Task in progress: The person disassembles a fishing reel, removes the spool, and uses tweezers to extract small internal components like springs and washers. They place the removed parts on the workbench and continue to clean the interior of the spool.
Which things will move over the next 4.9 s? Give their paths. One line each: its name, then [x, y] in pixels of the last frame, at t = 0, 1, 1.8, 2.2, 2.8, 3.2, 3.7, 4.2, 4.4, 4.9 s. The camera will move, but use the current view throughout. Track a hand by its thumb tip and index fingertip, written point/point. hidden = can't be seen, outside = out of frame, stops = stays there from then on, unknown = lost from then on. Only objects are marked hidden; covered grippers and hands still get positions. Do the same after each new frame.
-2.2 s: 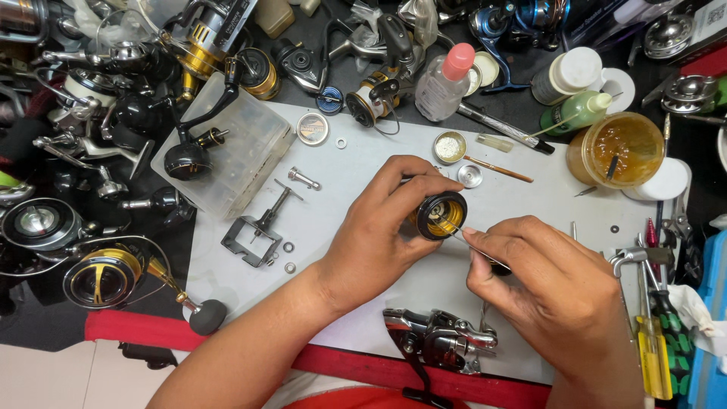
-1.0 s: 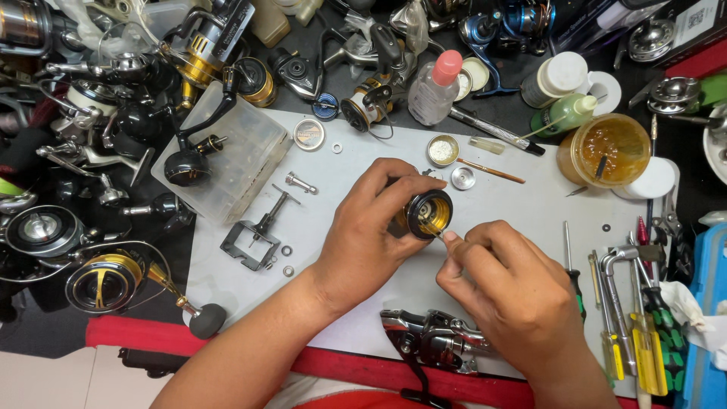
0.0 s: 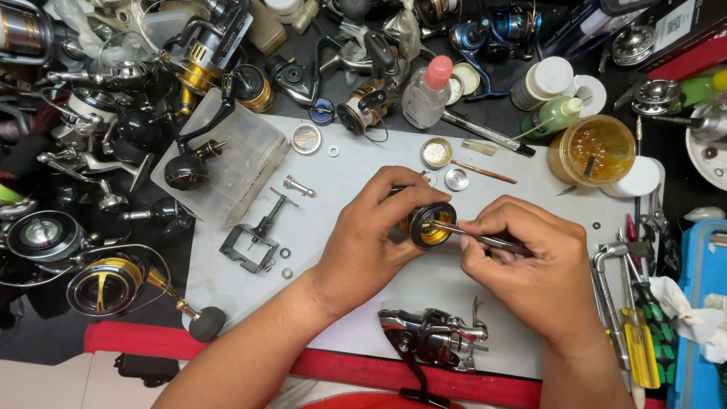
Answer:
black and gold reel spool: [428, 224] [433, 227] [420, 219] [422, 223] [422, 222] [422, 222] [421, 224] [404, 211] [417, 226] [419, 228]
metal tweezers: [479, 236] [488, 229] [526, 221] [495, 248] [484, 246] [474, 244] [478, 242] [576, 232] [531, 236] [484, 256]
left hand: [442, 232]/[445, 199] [437, 234]/[448, 204] [411, 184]/[449, 194] [413, 186]/[448, 199] [413, 185]/[445, 196] [414, 188]/[443, 197] [414, 188]/[444, 200] [435, 211]/[433, 175] [455, 232]/[443, 183] [452, 238]/[440, 178]
right hand: [469, 239]/[465, 237] [473, 230]/[478, 230] [506, 228]/[512, 212] [461, 240]/[461, 230] [452, 238]/[453, 228] [446, 237]/[442, 225] [450, 234]/[448, 226] [554, 226]/[549, 220] [514, 236]/[504, 222] [459, 253]/[450, 235]

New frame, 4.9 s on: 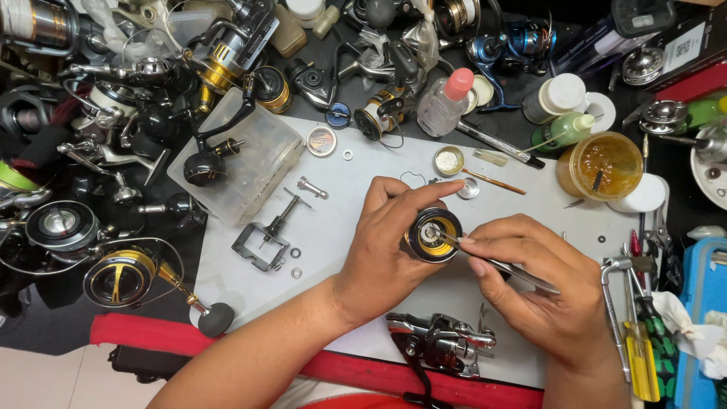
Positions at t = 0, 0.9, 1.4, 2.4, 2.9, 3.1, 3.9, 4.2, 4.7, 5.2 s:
black and gold reel spool: [433, 234] [431, 235] [426, 241] [423, 236] [425, 239] [427, 240] [424, 240] [428, 241] [434, 254] [433, 251]
metal tweezers: [498, 264] [491, 270] [509, 271] [477, 275] [486, 269] [484, 268] [515, 261] [500, 264] [491, 250] [496, 242]
left hand: [464, 245]/[457, 186] [461, 244]/[457, 185] [460, 234]/[450, 220] [459, 227]/[437, 219] [458, 229]/[439, 221] [459, 227]/[440, 221] [460, 233]/[440, 221] [464, 250]/[442, 221] [460, 252]/[449, 236] [458, 254]/[442, 231]
right hand: [473, 259]/[465, 242] [467, 262]/[457, 247] [481, 267]/[477, 253] [454, 268]/[446, 255] [458, 259]/[451, 252] [454, 261]/[447, 253] [489, 261]/[485, 246] [469, 256]/[468, 246] [469, 245]/[461, 241] [474, 235]/[468, 240]

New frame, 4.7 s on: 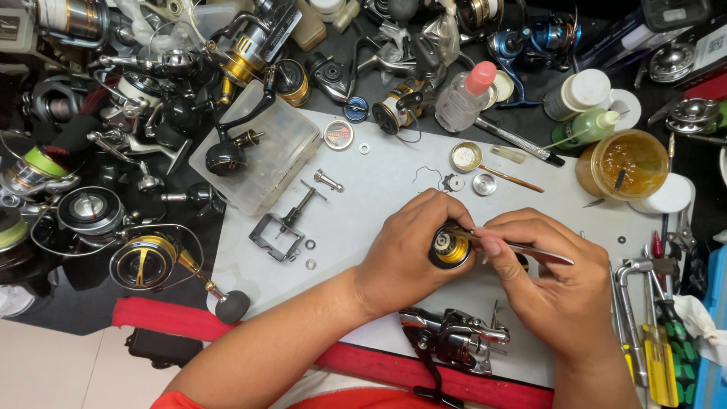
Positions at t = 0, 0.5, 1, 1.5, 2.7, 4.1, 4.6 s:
black and gold reel spool: [450, 247] [448, 245] [449, 247] [445, 244] [438, 236] [439, 236] [444, 240]
metal tweezers: [509, 244] [513, 236] [513, 245] [517, 259] [495, 270] [478, 274] [555, 266]
left hand: [476, 246]/[465, 229] [473, 249]/[459, 224] [476, 245]/[457, 226] [474, 250]/[454, 223] [472, 236]/[446, 213] [473, 239]/[446, 217] [478, 246]/[452, 218]
right hand: [486, 238]/[478, 234] [491, 230]/[484, 235] [487, 236]/[480, 240] [488, 251]/[477, 246] [469, 266]/[465, 251] [461, 274]/[459, 259] [530, 256]/[531, 247]

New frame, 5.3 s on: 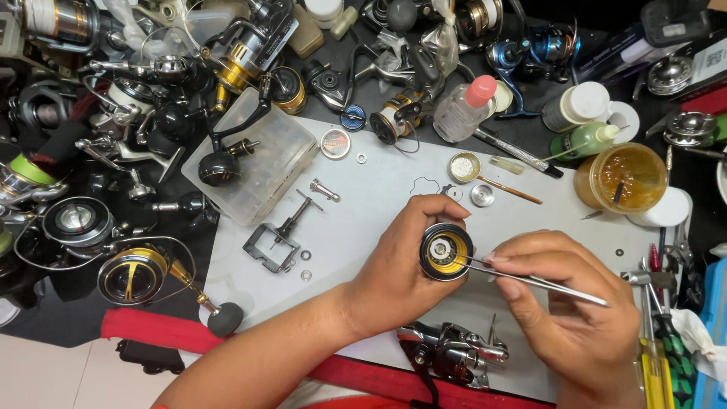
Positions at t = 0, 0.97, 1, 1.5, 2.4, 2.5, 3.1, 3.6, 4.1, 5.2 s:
black and gold reel spool: [446, 250] [447, 254] [448, 254] [445, 251] [446, 249] [447, 250] [425, 238] [427, 236] [439, 247] [442, 250]
metal tweezers: [532, 281] [524, 265] [523, 264] [515, 286] [517, 279] [520, 279] [547, 226] [546, 234] [510, 275] [513, 261]
black notched ring washer: hidden hidden hidden hidden hidden hidden [479, 212] [462, 210] stops
small silver bearing: hidden hidden hidden hidden hidden hidden [422, 236] [422, 233] [432, 245] [434, 250]
left hand: [461, 263]/[457, 211] [469, 264]/[460, 221] [468, 263]/[460, 220] [459, 259]/[456, 216] [462, 258]/[456, 216] [459, 260]/[456, 216] [459, 237]/[433, 208] [457, 227]/[442, 215] [460, 247]/[454, 228] [470, 246]/[457, 233]
right hand: [502, 275]/[499, 261] [495, 254]/[480, 253] [495, 256]/[480, 255] [487, 275]/[479, 261] [490, 267]/[483, 256] [496, 267]/[487, 256] [528, 215]/[526, 212] [516, 230]/[518, 216] [481, 262]/[476, 253] [484, 253]/[478, 251]

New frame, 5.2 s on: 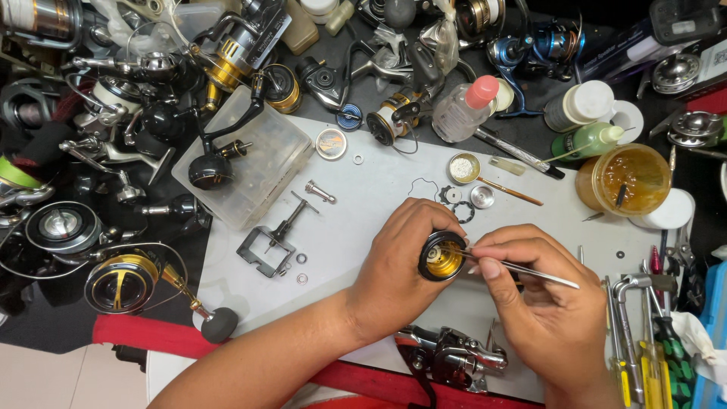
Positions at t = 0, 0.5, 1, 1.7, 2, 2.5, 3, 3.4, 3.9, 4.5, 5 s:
black and gold reel spool: [442, 254] [439, 252] [437, 249] [437, 249] [438, 247] [439, 247] [436, 246] [433, 241] [435, 241] [385, 216] [390, 218]
metal tweezers: [515, 267] [504, 286] [487, 296] [499, 304] [489, 299] [468, 291] [470, 284] [526, 286] [514, 281] [487, 251] [464, 253]
small silver bearing: [433, 254] [432, 251] [431, 244] [433, 244] [433, 244] [434, 243] hidden hidden hidden [456, 217] [433, 224]
left hand: [470, 251]/[457, 237] [466, 252]/[456, 235] [449, 254]/[452, 234] [458, 253]/[453, 234] [459, 251]/[451, 232] [438, 251]/[449, 231] [444, 250]/[446, 228] [447, 243]/[443, 221] [445, 238]/[441, 220] [420, 199]/[388, 191] [422, 203]/[391, 193]
right hand: [484, 258]/[479, 256] [475, 280]/[467, 264] [464, 293]/[454, 275] [483, 305]/[468, 282] [473, 297]/[460, 280] [466, 308]/[446, 279] [476, 296]/[453, 274] [495, 275]/[496, 262] [485, 269]/[478, 254] [479, 251]/[458, 234] [459, 256]/[432, 237]

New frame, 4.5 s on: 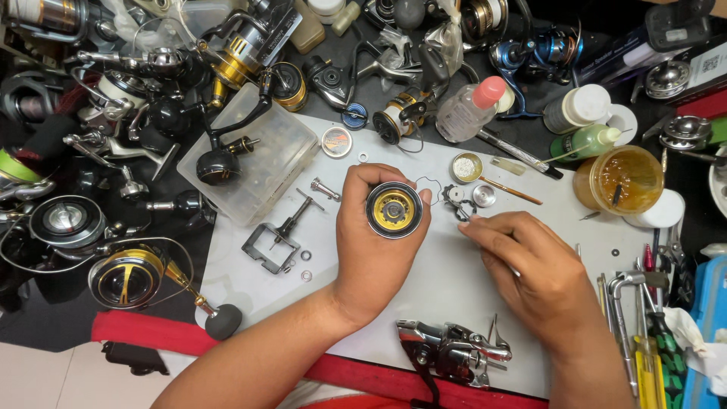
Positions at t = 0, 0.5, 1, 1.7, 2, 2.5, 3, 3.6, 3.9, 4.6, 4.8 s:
black and gold reel spool: [394, 210] [398, 212] [424, 227] [446, 248] [449, 248] [446, 247] [444, 243] [441, 239] [441, 237] [444, 244] [445, 244]
metal tweezers: [492, 245] [469, 247] [546, 256] [517, 267] [518, 260] [502, 278] [497, 283] [487, 286] [482, 285] [499, 289] [496, 293]
small silver bearing: [461, 212] [439, 219] hidden hidden hidden hidden hidden hidden hidden hidden hidden
left hand: [428, 194]/[398, 186] [430, 198]/[400, 188] [454, 216]/[433, 202] [467, 243]/[457, 228] [472, 244]/[459, 228] [474, 245]/[458, 226] [470, 241]/[455, 225] [464, 238]/[449, 219] [462, 235]/[450, 218] [470, 235]/[454, 224] [468, 236]/[455, 226]
right hand: [484, 246]/[464, 229] [464, 251]/[438, 232] [518, 250]/[524, 228] [487, 259]/[486, 248] [490, 257]/[487, 247] [477, 273]/[472, 256] [472, 273]/[468, 257] [469, 279]/[466, 259] [471, 283]/[463, 259] [477, 287]/[470, 269] [473, 291]/[468, 272]

